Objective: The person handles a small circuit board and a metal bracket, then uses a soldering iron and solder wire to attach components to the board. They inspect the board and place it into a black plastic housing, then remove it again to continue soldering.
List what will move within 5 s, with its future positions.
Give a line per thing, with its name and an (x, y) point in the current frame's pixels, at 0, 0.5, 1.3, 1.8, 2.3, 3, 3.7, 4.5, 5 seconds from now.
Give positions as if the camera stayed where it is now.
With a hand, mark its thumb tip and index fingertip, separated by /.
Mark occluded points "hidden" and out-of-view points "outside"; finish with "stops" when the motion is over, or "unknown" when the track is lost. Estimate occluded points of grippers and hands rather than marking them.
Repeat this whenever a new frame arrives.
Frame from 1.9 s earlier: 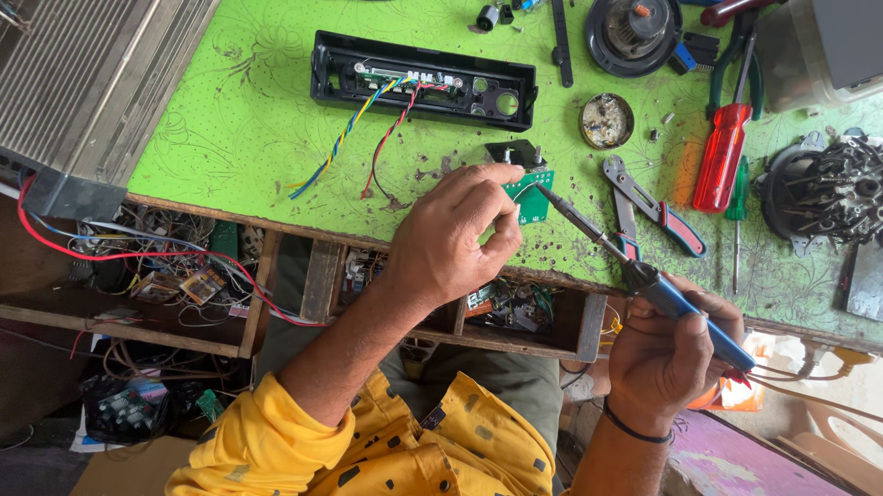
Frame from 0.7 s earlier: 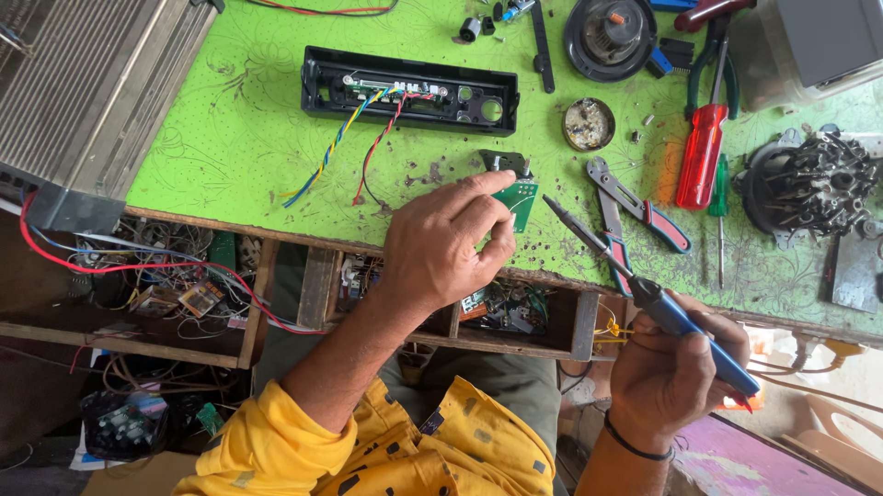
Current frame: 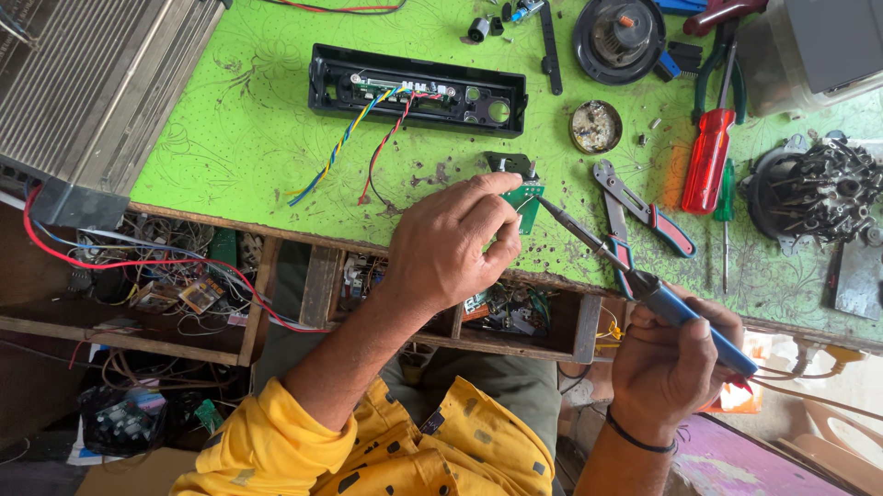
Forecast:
left hand: (509, 222)/(502, 221) (509, 222)/(501, 220) (512, 223)/(504, 218) (515, 221)/(506, 216) (507, 220)/(500, 219) (515, 219)/(507, 215) (515, 217)/(506, 213) (519, 212)/(515, 205) (521, 211)/(516, 204)

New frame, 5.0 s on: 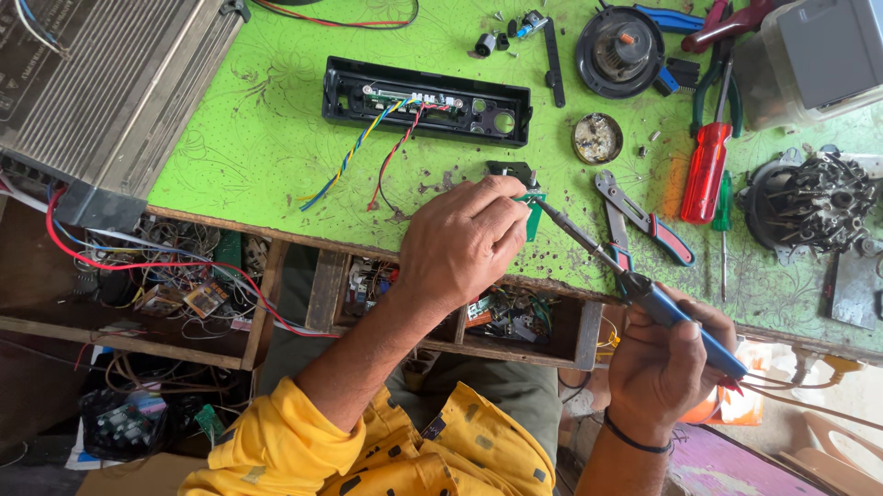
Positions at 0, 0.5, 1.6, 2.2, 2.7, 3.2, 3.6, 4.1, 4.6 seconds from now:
blue soldering iron: (653, 300) (653, 300) (644, 304) (650, 300) (650, 298) (634, 303) (583, 287) (599, 298) (612, 300)
small green circuit board with bracket: (528, 207) (521, 209) (521, 208) (526, 208) (525, 209) (516, 202) (472, 204) (504, 206) (510, 207)
left hand: (525, 219)/(520, 212) (513, 198)/(500, 187) (504, 208)/(510, 185) (519, 219)/(526, 195) (518, 221)/(524, 201) (502, 220)/(510, 205) (480, 204)/(489, 197) (477, 210)/(478, 200) (490, 212)/(494, 199)
right hand: (697, 330)/(691, 311) (697, 330)/(691, 311) (688, 336)/(684, 316) (698, 333)/(688, 313) (695, 329)/(684, 311) (678, 330)/(667, 306) (621, 314)/(618, 297) (630, 317)/(622, 299) (649, 325)/(644, 311)

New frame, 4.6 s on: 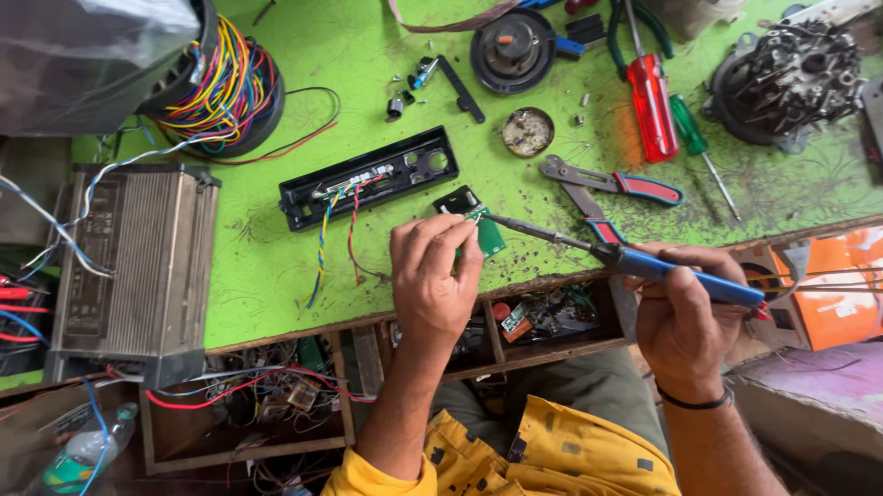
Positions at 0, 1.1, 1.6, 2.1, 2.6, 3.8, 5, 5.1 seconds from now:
blue soldering iron: (635, 262) (676, 255) outside hidden hidden hidden hidden hidden
yellow solder wire spool: hidden (430, 272) (284, 262) (272, 274) stops
small green circuit board with bracket: (479, 227) (470, 229) (470, 229) (477, 217) (421, 191) (531, 176) (455, 203) (455, 218)
black plastic housing with wires: (368, 179) (368, 179) (368, 179) (368, 179) (368, 179) (368, 179) (427, 233) (435, 258)
left hand: (475, 234)/(468, 223) (450, 233)/(439, 221) (316, 240)/(259, 213) (521, 218)/(437, 185) (411, 190)/(427, 150) (438, 191)/(383, 124) (452, 223)/(420, 162) (460, 234)/(440, 184)
right hand: (683, 273)/(674, 259) (742, 277)/(722, 270) outside outside (805, 166)/(826, 110) (541, 169)/(540, 148) (465, 191)/(482, 153) (465, 204)/(462, 181)

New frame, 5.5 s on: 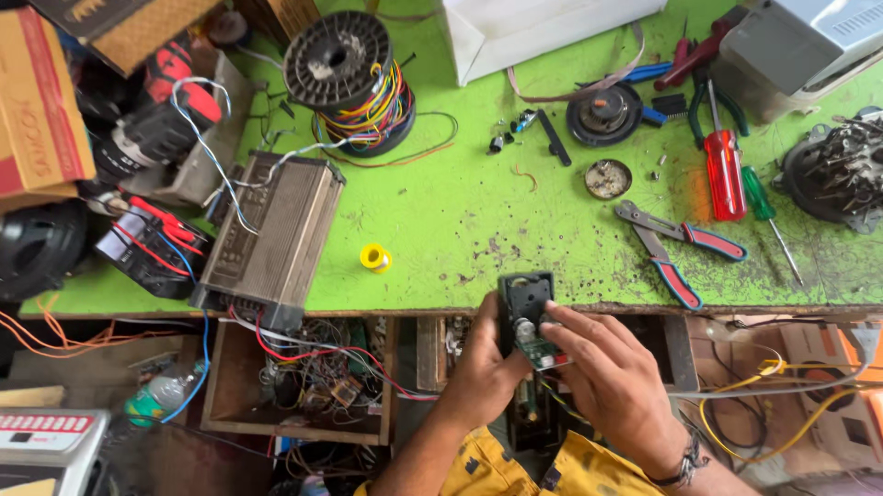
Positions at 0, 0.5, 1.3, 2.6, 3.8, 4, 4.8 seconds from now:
small green circuit board with bracket: (537, 347) (547, 384) (536, 437) (512, 234) (517, 246) (514, 251) (515, 261)
black plastic housing with wires: (530, 358) (538, 406) (514, 444) (494, 236) (501, 228) stops
left hand: (538, 348)/(532, 296) (539, 411)/(543, 334) (543, 456)/(529, 378) (517, 251)/(502, 189) (521, 247)/(511, 196) (516, 248)/(509, 198) (515, 255)/(510, 207)
right hand: (566, 356)/(548, 319) (574, 393)/(554, 359) (552, 440)/(561, 382) (530, 239)/(521, 176) (534, 252)/(516, 197) (530, 257)/(512, 202) (525, 264)/(515, 209)

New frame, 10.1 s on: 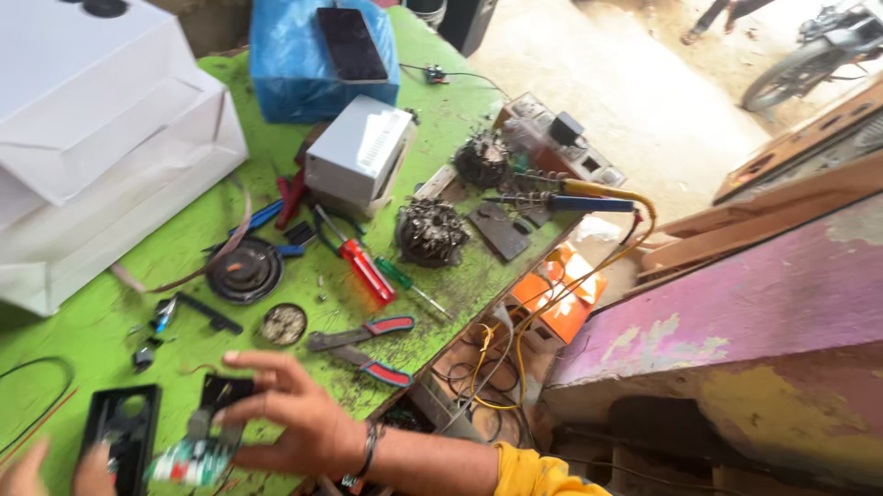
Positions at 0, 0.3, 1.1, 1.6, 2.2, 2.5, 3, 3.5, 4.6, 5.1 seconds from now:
small green circuit board with bracket: (197, 451) (200, 451) (218, 412) (243, 418) (237, 418) (249, 415) (232, 411) (241, 407) (245, 404) (249, 403)
left hand: (118, 421)/(58, 404) (136, 396)/(102, 379) (237, 413)/(204, 380) (261, 424)/(249, 396) (275, 422)/(244, 402) (244, 442)/(238, 416) (217, 435)/(225, 419) (229, 430)/(232, 415) (232, 425)/(246, 410) (236, 425)/(253, 403)
right hand: (230, 460)/(227, 423) (207, 466)/(172, 441) (262, 417)/(256, 385) (299, 407)/(284, 396) (285, 400)/(276, 391) (429, 481)/(421, 479) (395, 418)/(383, 406) (429, 406)/(425, 397) (410, 435)/(394, 431) (416, 425)/(412, 415)

